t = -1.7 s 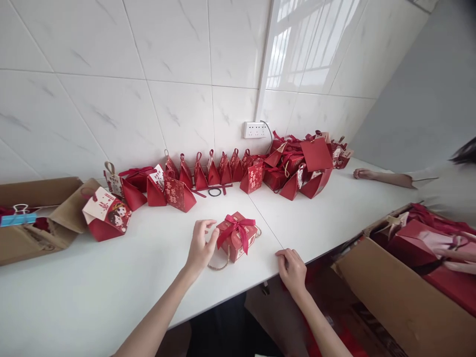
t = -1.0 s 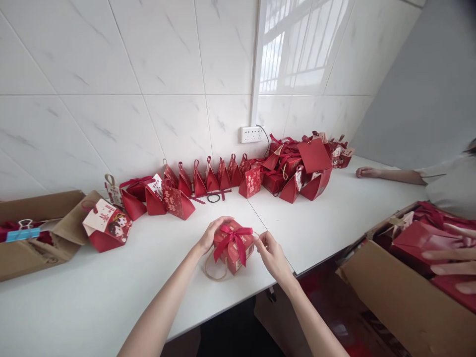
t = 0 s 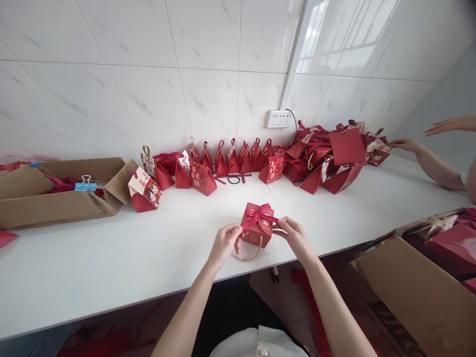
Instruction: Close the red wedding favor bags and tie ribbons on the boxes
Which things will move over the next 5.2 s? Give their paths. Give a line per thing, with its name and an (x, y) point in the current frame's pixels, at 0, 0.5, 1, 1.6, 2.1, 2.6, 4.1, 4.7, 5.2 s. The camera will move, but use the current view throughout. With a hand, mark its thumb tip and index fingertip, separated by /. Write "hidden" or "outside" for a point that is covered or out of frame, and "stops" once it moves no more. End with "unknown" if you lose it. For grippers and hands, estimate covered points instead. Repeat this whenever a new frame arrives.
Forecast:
red favor box with ribbon and rope handles: (257, 225) (257, 229) (263, 226) (288, 224) (276, 233) (268, 235) (277, 241) (280, 241) (282, 237)
left hand: (243, 227)/(241, 239) (202, 201)/(198, 210) (203, 185)/(200, 191) (298, 138)/(283, 152) (249, 152)/(248, 152) (264, 223)/(267, 225) (273, 225)/(273, 227) (272, 225)/(273, 226) (276, 214)/(278, 216)
right hand: (278, 217)/(280, 228) (325, 215)/(324, 225) (341, 207)/(339, 218) (294, 156)/(301, 163) (330, 208)/(327, 213) (273, 224)/(272, 227) (278, 229)/(287, 232) (285, 224)/(288, 229) (287, 216)/(292, 228)

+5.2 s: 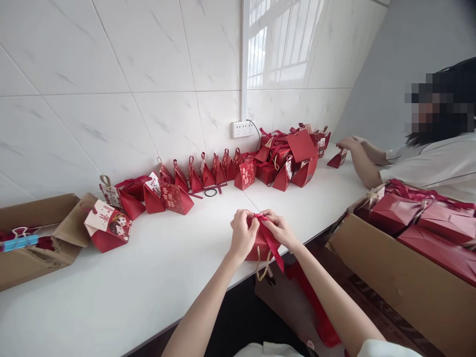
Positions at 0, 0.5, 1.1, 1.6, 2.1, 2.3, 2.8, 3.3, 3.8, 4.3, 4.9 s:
left hand: (252, 219)/(254, 221) (252, 204)/(252, 209) (253, 192)/(253, 182) (265, 166)/(262, 173) (272, 173)/(272, 183) (270, 167)/(266, 182) (267, 163)/(252, 180) (274, 173)/(257, 188) (268, 170)/(262, 185) (257, 174)/(255, 184) (215, 215)/(211, 226)
right hand: (261, 219)/(268, 229) (279, 195)/(273, 204) (283, 168)/(277, 181) (273, 168)/(272, 176) (268, 169)/(282, 167) (265, 174)/(275, 164) (266, 183)/(269, 189) (265, 187)/(272, 179) (268, 186)/(273, 182) (289, 181)/(279, 174) (332, 229)/(322, 228)

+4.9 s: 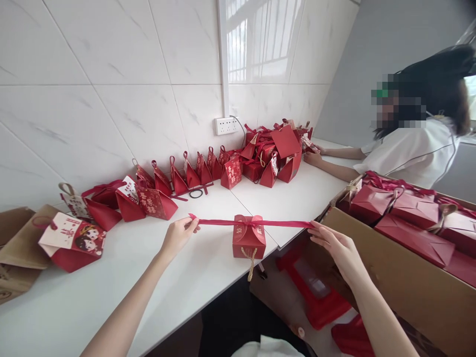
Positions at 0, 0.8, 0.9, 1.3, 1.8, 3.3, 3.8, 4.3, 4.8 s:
red favor box with ribbon and rope handles: (249, 237) (249, 238) (250, 240) (246, 240) (243, 240) (221, 263) (220, 263) (219, 265) (223, 263)
left hand: (200, 220)/(197, 232) (238, 230)/(232, 236) (238, 230)/(232, 238) (233, 230)/(226, 237) (230, 229)/(224, 238) (202, 264)/(191, 275) (206, 254)/(211, 251) (217, 232)/(219, 238) (217, 239)/(219, 241)
right hand: (317, 226)/(308, 225) (260, 228)/(264, 226) (259, 228)/(264, 232) (264, 229)/(268, 242) (261, 232)/(268, 241) (227, 241)/(230, 245) (226, 238)/(225, 237) (223, 243)/(216, 245) (221, 239)/(219, 244)

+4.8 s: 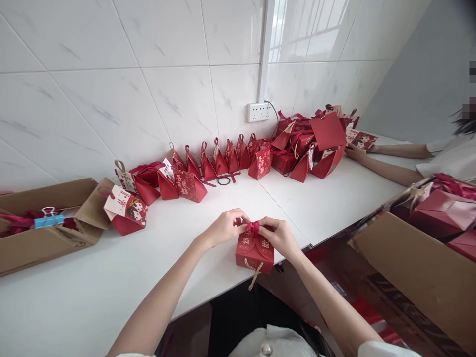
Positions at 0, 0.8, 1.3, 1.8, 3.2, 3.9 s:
red favor box with ribbon and rope handles: (255, 249) (255, 248) (255, 246) (255, 241) (260, 227) (260, 228)
left hand: (250, 225)/(251, 227) (256, 226)/(257, 236) (254, 219)/(256, 229) (252, 215)/(256, 223) (247, 219)/(245, 224) (246, 221)/(245, 216)
right hand: (255, 226)/(251, 230) (261, 225)/(261, 226) (265, 224)/(262, 225) (261, 220)/(258, 223) (270, 224)/(274, 229) (268, 224)/(282, 237)

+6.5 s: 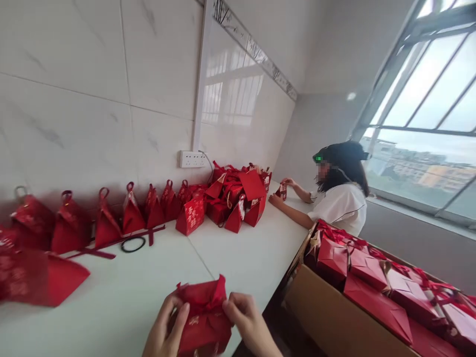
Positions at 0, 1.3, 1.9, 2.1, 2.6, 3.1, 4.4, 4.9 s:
red favor box with ribbon and rope handles: (202, 317) (208, 323) (209, 323) (207, 325) (213, 328) (206, 327) (211, 329) (190, 310)
left hand: (190, 300)/(187, 308) (206, 297)/(204, 302) (211, 302)/(217, 305) (213, 301)/(217, 302) (217, 304)/(216, 309) (213, 304)/(216, 303) (181, 325)/(180, 351) (180, 336)/(184, 331)
right hand: (222, 299)/(234, 318) (226, 280)/(228, 291) (209, 267)/(213, 273) (195, 274)/(198, 282) (200, 291)/(191, 303) (191, 287)/(189, 290) (227, 309)/(236, 321) unknown

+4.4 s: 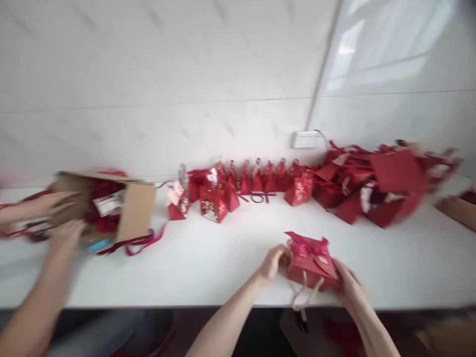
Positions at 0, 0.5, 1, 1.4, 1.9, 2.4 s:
red favor box with ribbon and rope handles: (311, 263) (296, 243) (306, 259) (317, 273) (315, 271) (376, 305)
left hand: (288, 247)/(286, 261) (286, 254)/(288, 254) (284, 257)/(276, 241) (275, 241)/(276, 236) (295, 259)/(292, 256) (302, 246)/(305, 249)

